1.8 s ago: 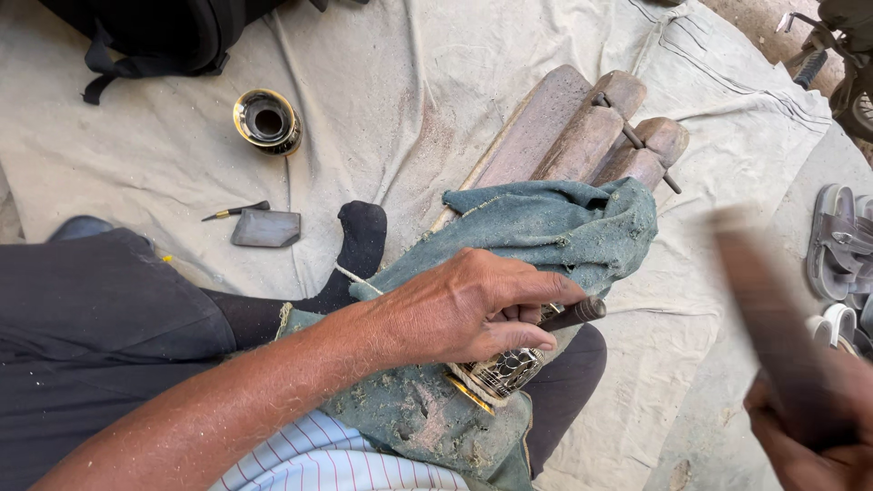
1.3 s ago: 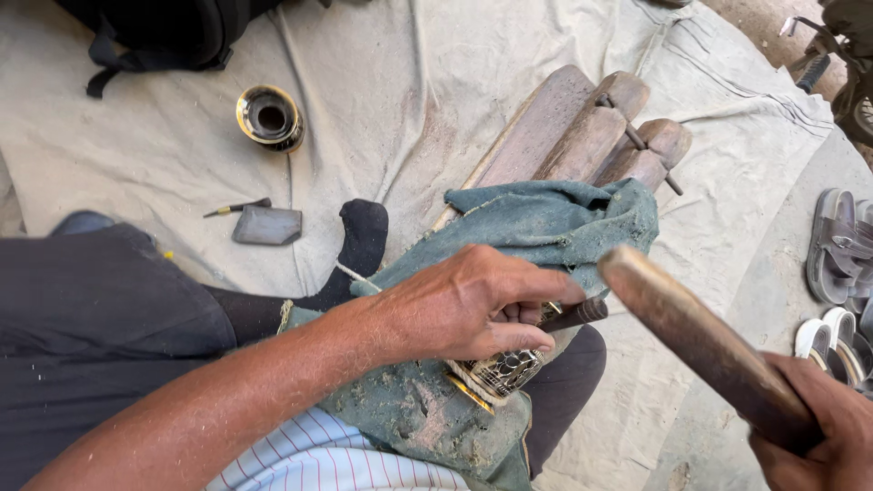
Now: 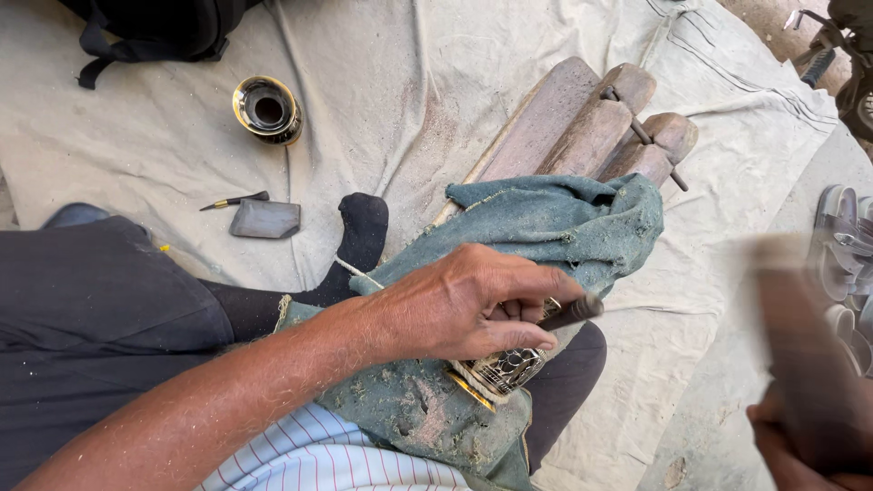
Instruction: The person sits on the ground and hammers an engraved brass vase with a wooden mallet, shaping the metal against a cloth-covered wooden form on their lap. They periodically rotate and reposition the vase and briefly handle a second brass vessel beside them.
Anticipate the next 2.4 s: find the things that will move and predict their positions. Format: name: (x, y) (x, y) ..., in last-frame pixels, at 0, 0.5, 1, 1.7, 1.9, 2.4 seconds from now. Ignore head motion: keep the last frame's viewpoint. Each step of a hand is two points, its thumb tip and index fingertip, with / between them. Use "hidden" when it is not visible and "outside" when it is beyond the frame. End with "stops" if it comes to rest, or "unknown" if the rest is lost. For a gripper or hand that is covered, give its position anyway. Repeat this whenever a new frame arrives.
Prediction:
wooden mallet stick: (805, 357) (827, 347) (725, 359) (849, 425) (778, 422) (824, 406)
left hand: (546, 353)/(579, 300) (556, 356)/(596, 303) (550, 356)/(589, 305) (567, 354)/(598, 309) (535, 348)/(563, 289) (552, 353)/(584, 293)
right hand: (755, 410)/(771, 399) (754, 409)/(772, 400) (752, 405)/(773, 400) (760, 408)/(795, 381) (752, 400)/(793, 368) (723, 416)/(751, 395)

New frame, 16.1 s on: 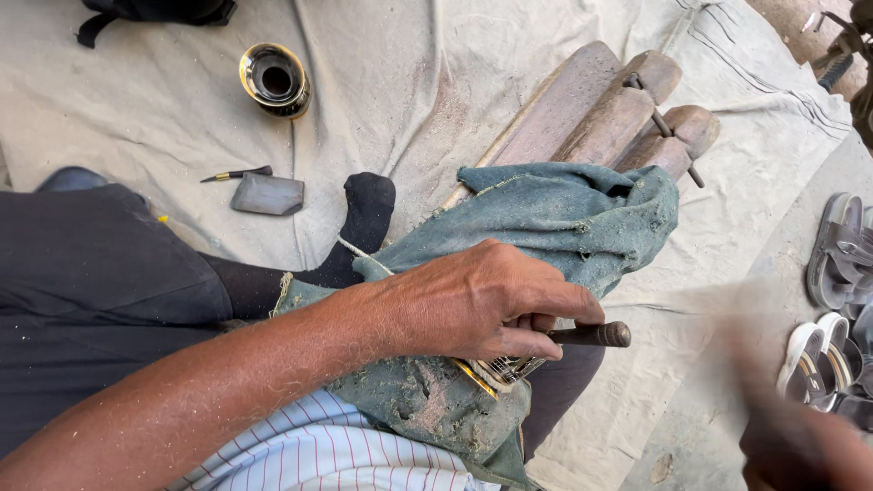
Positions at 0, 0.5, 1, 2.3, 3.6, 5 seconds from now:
wooden mallet stick: hidden hidden (846, 385) (727, 391) (793, 468) (803, 352)
dark metal engraving chisel: (589, 336) (588, 336) (578, 314) (592, 331) (574, 351) (528, 313)
engraved black and brass vase: (507, 363) (506, 362) (510, 359) (508, 362) (523, 346) (519, 348)
left hand: (554, 367)/(598, 323) (554, 372)/(603, 322) (552, 356)/(593, 302) (557, 359)/(608, 314) (551, 383)/(583, 334) (525, 357)/(537, 303)

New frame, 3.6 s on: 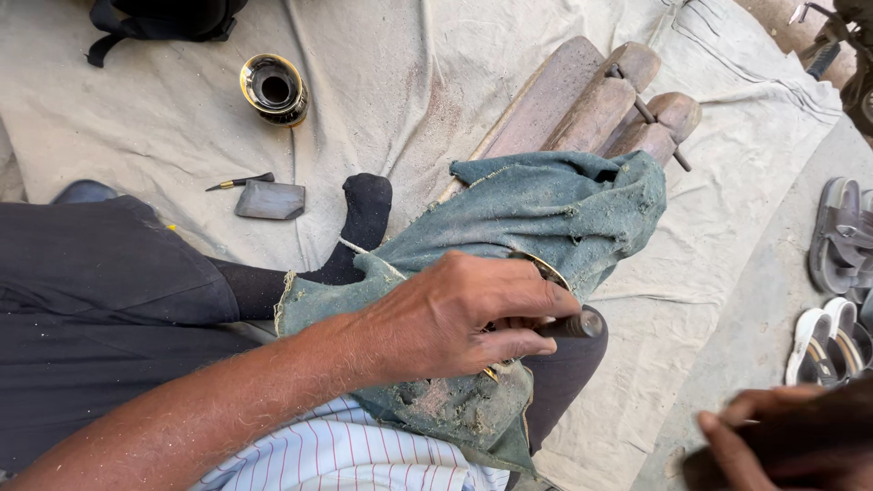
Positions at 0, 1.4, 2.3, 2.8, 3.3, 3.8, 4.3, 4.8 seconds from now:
wooden mallet stick: (798, 443) (803, 331) (668, 425) (701, 428) (650, 364) (607, 374) (626, 374) (665, 390)
dark metal engraving chisel: (567, 326) (522, 293) (568, 351) (572, 352) (515, 267) (478, 276) (551, 286) (598, 317)
engraved black and brass vase: (518, 325) (514, 328) (514, 332) (514, 328) (506, 323) (509, 322) (552, 348) (550, 365)
left hand: (547, 359)/(575, 309) (521, 335)/(531, 283) (536, 374)/(580, 336) (527, 375)/(578, 341) (505, 301)/(528, 252) (467, 301)/(482, 263) (539, 327)/(559, 272) (566, 343)/(602, 304)
right hand: (717, 418)/(760, 399) (705, 403)/(732, 423) (694, 445)/(720, 454) (686, 448)/(711, 452) (577, 410)/(602, 390) (525, 399)/(550, 373) (554, 404)/(584, 376) (582, 425)/(631, 383)

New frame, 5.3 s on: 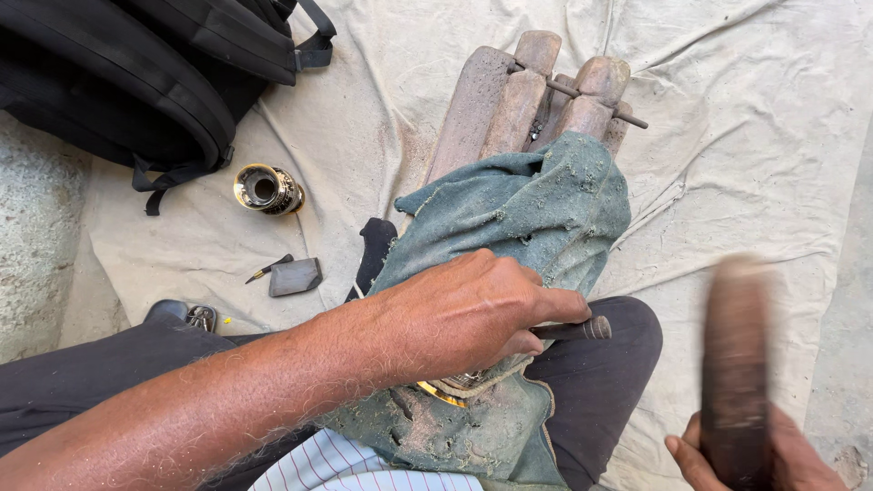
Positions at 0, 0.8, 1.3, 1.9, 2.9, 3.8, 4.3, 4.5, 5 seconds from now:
wooden mallet stick: (737, 375) (736, 392) (715, 374) (733, 372) (764, 349) outside (618, 393) (615, 384) (612, 365)
dark metal engraving chisel: (573, 330) (573, 329) (554, 310) (556, 312) (556, 311) (558, 308) hidden hidden hidden
engraved black and brass vase: (458, 378) (456, 374) (457, 372) (459, 372) (462, 371) (463, 372) (464, 338) stops
left hand: (534, 365)/(585, 316) (538, 365)/(587, 317) (533, 351)/(562, 295) (532, 350)/(563, 299) (529, 352)/(556, 298) (529, 347)/(559, 290) outside outside outside/(482, 476)
right hand: (669, 443)/(695, 420) (677, 456)/(704, 435) (705, 434)/(730, 383) (716, 437)/(733, 369) (733, 424)/(751, 389) (747, 417)/(768, 369) (585, 440)/(605, 406) (576, 420)/(590, 402) (572, 402)/(588, 375)

